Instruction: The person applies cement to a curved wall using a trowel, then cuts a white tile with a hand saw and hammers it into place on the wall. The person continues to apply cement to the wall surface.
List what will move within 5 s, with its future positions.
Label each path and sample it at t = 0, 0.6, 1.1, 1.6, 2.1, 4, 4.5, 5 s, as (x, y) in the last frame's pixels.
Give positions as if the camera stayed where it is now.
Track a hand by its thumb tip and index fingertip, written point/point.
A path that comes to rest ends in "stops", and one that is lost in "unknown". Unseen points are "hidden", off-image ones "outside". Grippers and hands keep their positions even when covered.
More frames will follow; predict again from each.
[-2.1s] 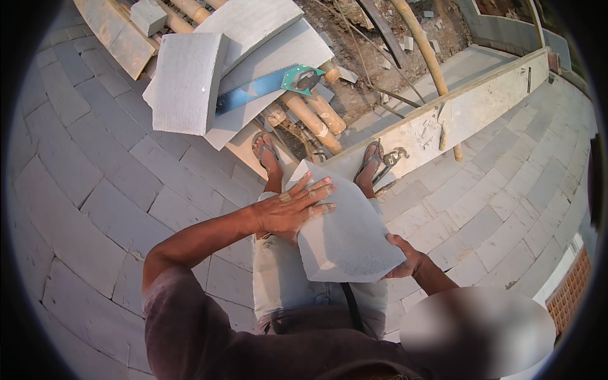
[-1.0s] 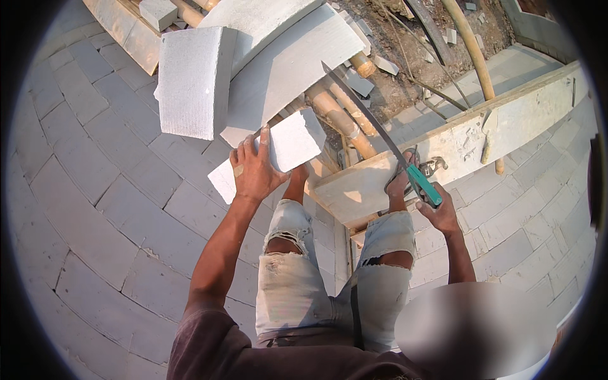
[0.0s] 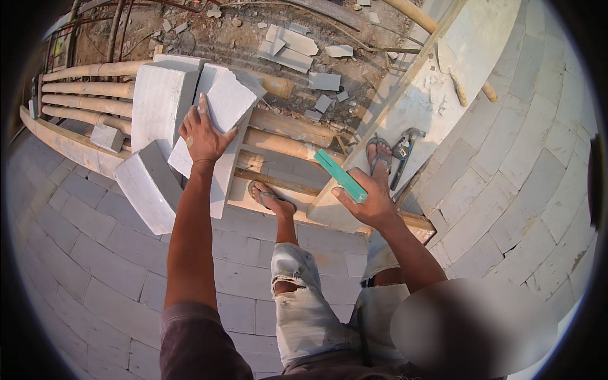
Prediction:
cut white concrete block: (217, 114) (213, 119) (211, 115) (219, 112) (236, 100) (265, 205) (327, 255) (395, 159)
hand saw with green handle: (309, 150) (283, 113) (291, 107) (286, 74) (121, 100) outside stops
left hand: (234, 128)/(202, 95) (229, 134)/(196, 99) (226, 134)/(194, 100) (231, 130)/(197, 95) (242, 127)/(210, 95) (273, 239)/(238, 181) (347, 285)/(281, 259) (397, 208)/(377, 159)
right hand: (335, 192)/(348, 179) (310, 153)/(319, 146) (309, 153)/(316, 145) (282, 110)/(290, 107) (160, 142)/(164, 118) (438, 285)/(433, 282) (483, 274)/(479, 270) (521, 250)/(517, 241)

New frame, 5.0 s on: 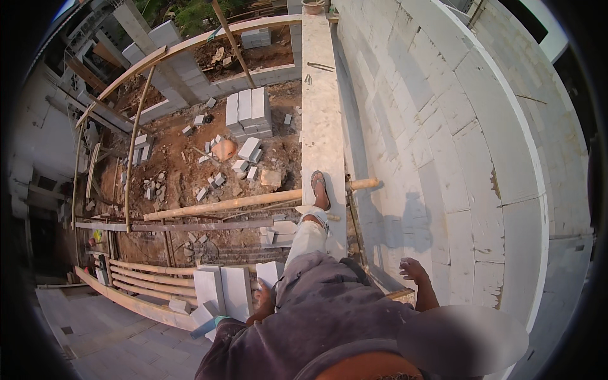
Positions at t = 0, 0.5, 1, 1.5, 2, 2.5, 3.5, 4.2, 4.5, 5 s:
cut white concrete block: (269, 277) (271, 200) (288, 108) (314, 73) (325, 78) stops
left hand: (275, 291)/(255, 279) (282, 214)/(254, 193) (294, 116)/(276, 95) (317, 80)/(309, 64) (329, 84)/(320, 71) (301, 84)/(299, 86) (293, 76)/(292, 80) (322, 71)/(320, 70) (291, 73)/(287, 71) (298, 76)/(293, 72)
right hand: (402, 264)/(401, 262) (410, 167)/(409, 168) (402, 164)/(400, 167) (393, 137)/(392, 141) (373, 158)/(371, 167) (352, 159)/(349, 167) (337, 128)/(332, 136) (317, 165)/(316, 169) (322, 199)/(318, 199) (319, 255)/(319, 259)

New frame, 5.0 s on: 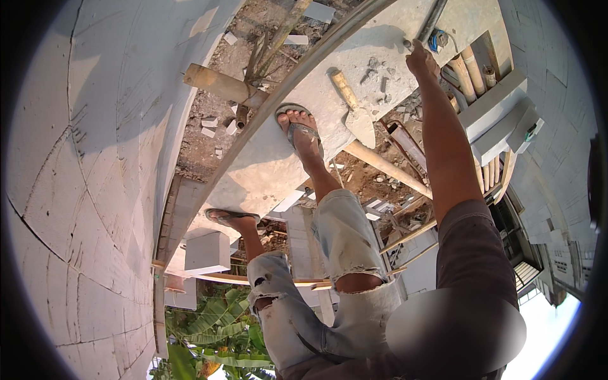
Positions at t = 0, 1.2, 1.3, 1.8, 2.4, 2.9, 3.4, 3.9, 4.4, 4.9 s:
metal claw hammer: (429, 23) (372, 316) (414, 320) (204, 378) (235, 365) (236, 368) (199, 346) (161, 330) (150, 312) (155, 322)
left hand: (275, 335)/(277, 337) (266, 308)/(268, 304) (273, 305)/(274, 299) (201, 365)/(192, 353) (251, 361)/(259, 354) (249, 367)/(255, 359) (213, 347)/(217, 338) (234, 319)/(233, 317) (207, 329)/(207, 328) (172, 356)/(171, 355)
right hand: (411, 53)/(413, 45) (299, 352)/(302, 278) (254, 293)/(303, 286) (202, 370)/(189, 356) (166, 340)/(151, 322) (190, 370)/(181, 362) (192, 347)/(187, 340) (161, 329)/(158, 327) (154, 315)/(151, 315) (159, 322)/(157, 321)

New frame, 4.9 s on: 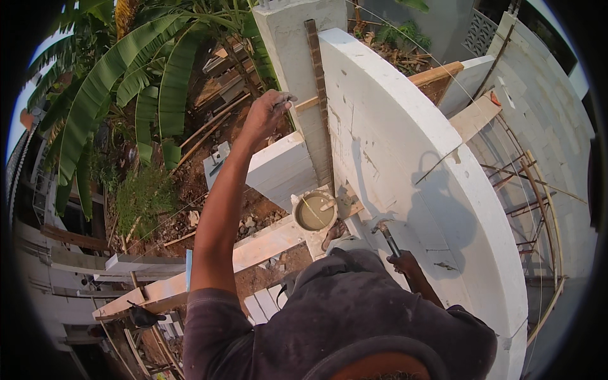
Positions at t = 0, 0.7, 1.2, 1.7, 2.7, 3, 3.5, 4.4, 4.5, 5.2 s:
metal claw hammer: (390, 241) (356, 156) (369, 101) (353, 63) (324, 59) (368, 71) (372, 66) (375, 74) (366, 68) (371, 61)
long metal nail: (283, 102) (336, 27) (340, 30) (339, 33) (343, 35) (340, 35) (342, 35) (344, 36) (345, 36) (340, 34)
left hand: (290, 106)/(292, 100) (336, 30)/(337, 27) (338, 33)/(340, 31) stops
right hand: (389, 259)/(393, 262) (350, 176)/(356, 178) (358, 107)/(356, 107) (347, 60)/(342, 65) (336, 55)/(332, 62) (363, 64)/(359, 68) (361, 58)/(358, 62) (379, 61)/(377, 65) (351, 54)/(351, 61) (373, 54)/(368, 59)

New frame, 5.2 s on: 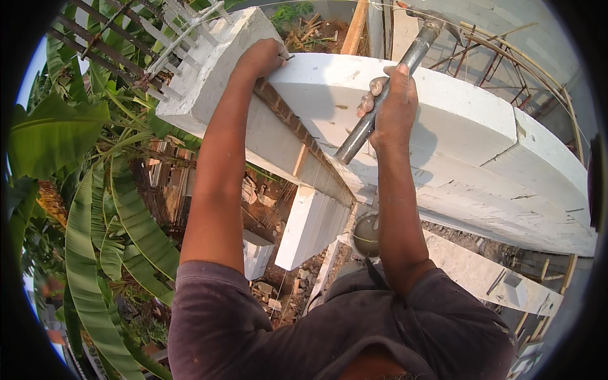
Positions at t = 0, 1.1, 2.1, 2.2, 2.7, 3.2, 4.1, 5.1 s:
metal claw hammer: (399, 78) (318, 102) (384, 75) (434, 69) (377, 79) (318, 103) (345, 53) outside
long metal nail: (289, 58) (290, 56) (275, 67) stops
left hand: (284, 63)/(285, 58) (285, 61)/(285, 55) (227, 51)/(230, 39) (232, 46)/(235, 35) (234, 40)/(236, 31) (230, 46)/(231, 37) (225, 44)/(225, 34) (220, 47)/(219, 40)
right hand: (403, 68)/(385, 75) (327, 85)/(324, 101) (388, 61)/(372, 75) (421, 55)/(399, 61) (347, 71)/(335, 85) (325, 83)/(317, 99) (327, 43)/(344, 41) (306, 8)/(322, 15)

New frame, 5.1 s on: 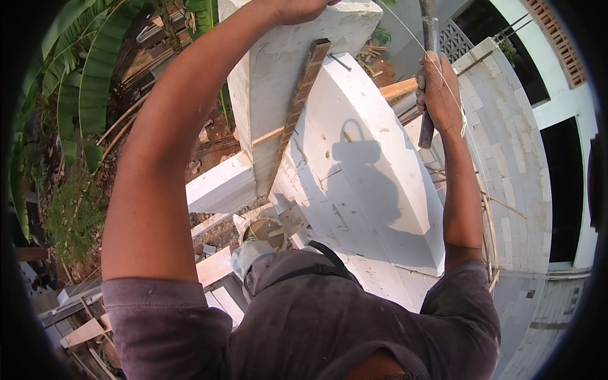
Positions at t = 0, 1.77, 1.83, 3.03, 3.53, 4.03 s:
metal claw hammer: (430, 62) (440, 64) (430, 71) (390, 86) (406, 87) (434, 65)
left hand: (327, 3)/outside (321, 4)/outside (322, 6)/(329, 0) (318, 5)/outside (322, 7)/(330, 2) (308, 3)/outside
right hand: (419, 59)/(416, 72) (426, 64)/(422, 78) (417, 69)/(420, 78) (392, 96)/(407, 106) (404, 87)/(411, 105) (432, 48)/(423, 66)

